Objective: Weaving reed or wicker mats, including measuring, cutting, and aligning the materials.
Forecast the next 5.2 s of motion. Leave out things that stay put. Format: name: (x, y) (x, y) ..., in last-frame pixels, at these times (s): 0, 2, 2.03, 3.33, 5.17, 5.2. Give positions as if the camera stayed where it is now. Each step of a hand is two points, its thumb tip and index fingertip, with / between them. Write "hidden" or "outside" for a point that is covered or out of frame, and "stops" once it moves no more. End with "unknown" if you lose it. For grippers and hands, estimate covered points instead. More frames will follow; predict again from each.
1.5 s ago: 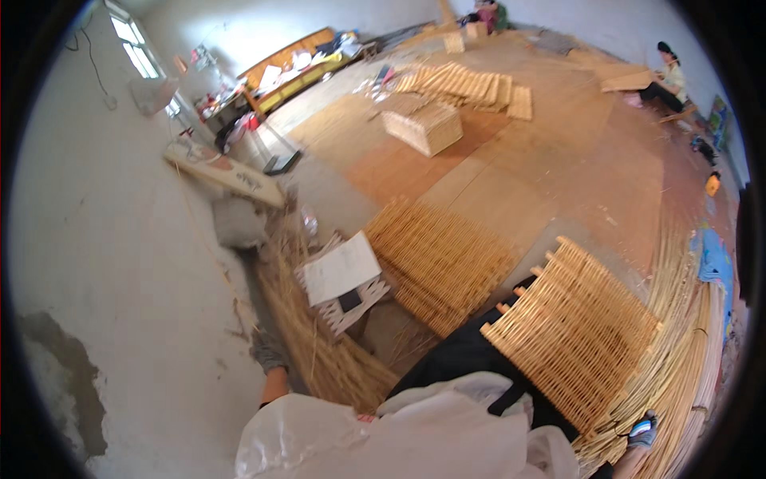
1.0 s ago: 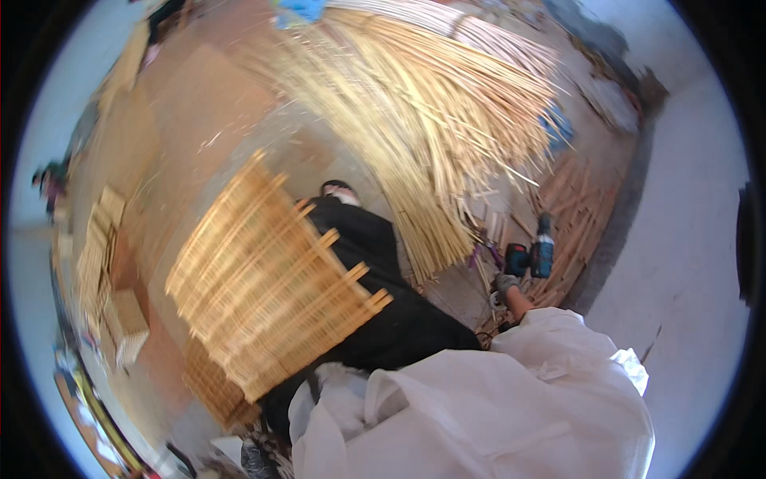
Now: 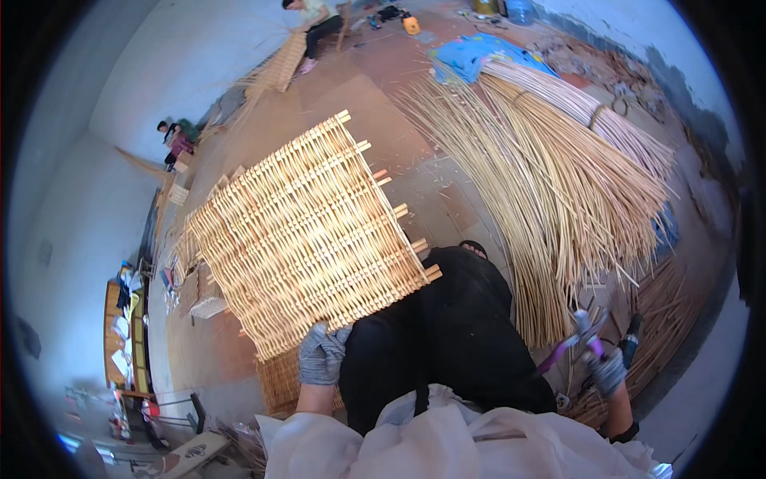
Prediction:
purple-handled pruning shears: (577, 339) (477, 245) (476, 245) (469, 250) (471, 214) (471, 207)
woven wicker panel: (305, 237) (333, 234) (333, 234) (361, 243) (363, 261) (363, 260)
left hand: (323, 326)/(317, 300) (314, 283)/(325, 263) (315, 281)/(325, 263) (324, 290)/(339, 278) (349, 342)/(344, 319) (359, 343)/(343, 320)
right hand: (583, 356)/(585, 353) (465, 265)/(474, 217) (466, 263)/(474, 219) (447, 257)/(461, 229) (456, 218)/(474, 212) (462, 210)/(480, 207)

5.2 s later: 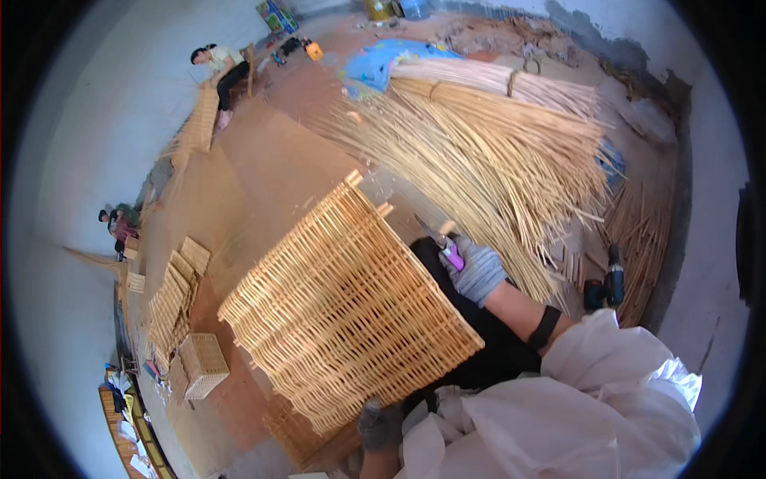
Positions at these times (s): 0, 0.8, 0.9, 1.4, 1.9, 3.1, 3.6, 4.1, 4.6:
purple-handled pruning shears: (445, 248) (435, 228) (429, 234) (416, 243) (417, 235) (457, 235) (464, 260) (461, 264) (461, 281)
woven wicker panel: (347, 309) (351, 308) (342, 317) (355, 328) (361, 330) (370, 318) (374, 304) (371, 300) (371, 306)
left hand: (397, 396)/(371, 381) (394, 394)/(376, 377) (364, 409)/(369, 376) (390, 435)/(384, 429) (378, 422)/(375, 403) (450, 280)/(433, 237) (441, 276)/(424, 251) stops
right hand: (442, 258)/(455, 248) (429, 242)/(445, 238) (420, 252)/(435, 238) (408, 260)/(420, 233) (407, 253)/(423, 232) (447, 272)/(442, 266) (467, 261)/(462, 247) (462, 273)/(465, 253) (467, 295)/(475, 278)

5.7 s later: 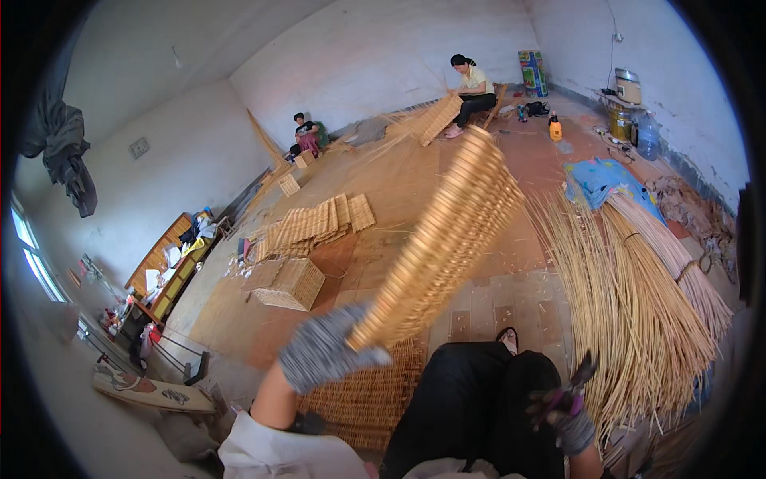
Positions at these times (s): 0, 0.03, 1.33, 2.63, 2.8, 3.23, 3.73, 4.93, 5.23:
purple-handled pruning shears: (570, 389) (575, 389) (571, 389) (571, 393) (545, 422) (600, 353) (554, 395) hidden hidden
woven wicker panel: (445, 239) (454, 260) (489, 373) (488, 375) (488, 376) (419, 241) (359, 400) stops
woven wicker panel: (365, 395) (365, 395) (365, 395) (365, 395) (365, 395) (365, 395) (452, 303) (514, 401) (502, 358)
left hand: (390, 357)/(386, 312) (403, 379)/(403, 322) (561, 386)/(562, 361) (558, 384)/(564, 353) (533, 348)/(517, 313) (375, 288)/(376, 285) (425, 372)/(434, 354) (460, 370)/(474, 344) (407, 362)/(457, 350)
right hand: (545, 418)/(544, 400) (551, 412)/(550, 395) (566, 392)/(573, 378) (567, 399)/(576, 398) (528, 439)/(533, 436) (567, 373)/(566, 362) (537, 410)/(557, 385) (609, 338)/(586, 338) (603, 346)/(586, 331)

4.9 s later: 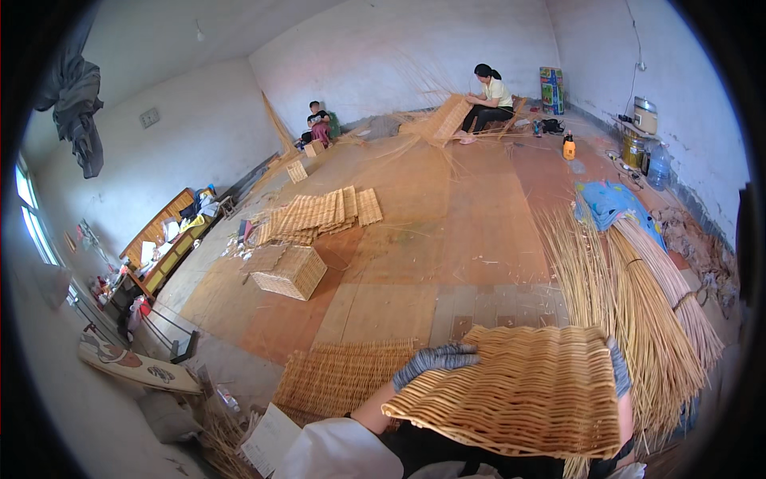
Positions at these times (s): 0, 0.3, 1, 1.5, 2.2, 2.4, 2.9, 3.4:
purple-handled pruning shears: hidden hidden (615, 415) (590, 431) (551, 424) (549, 427) stops
woven wicker panel: (521, 389) (511, 342) (497, 380) (491, 409) stops
left hand: (463, 358)/(477, 336) (409, 345)/(459, 342) (426, 387)/(428, 395) (428, 417)/(399, 406) (454, 363)/(415, 357) (450, 362)/(418, 361) stops
right hand: (611, 342)/(588, 341) (605, 349)/(589, 335) (609, 413)/(606, 411) (565, 448)/(576, 432) (568, 412)/(561, 411) (559, 421)/(559, 415) (550, 424)/(557, 414) (544, 432)/(560, 412)

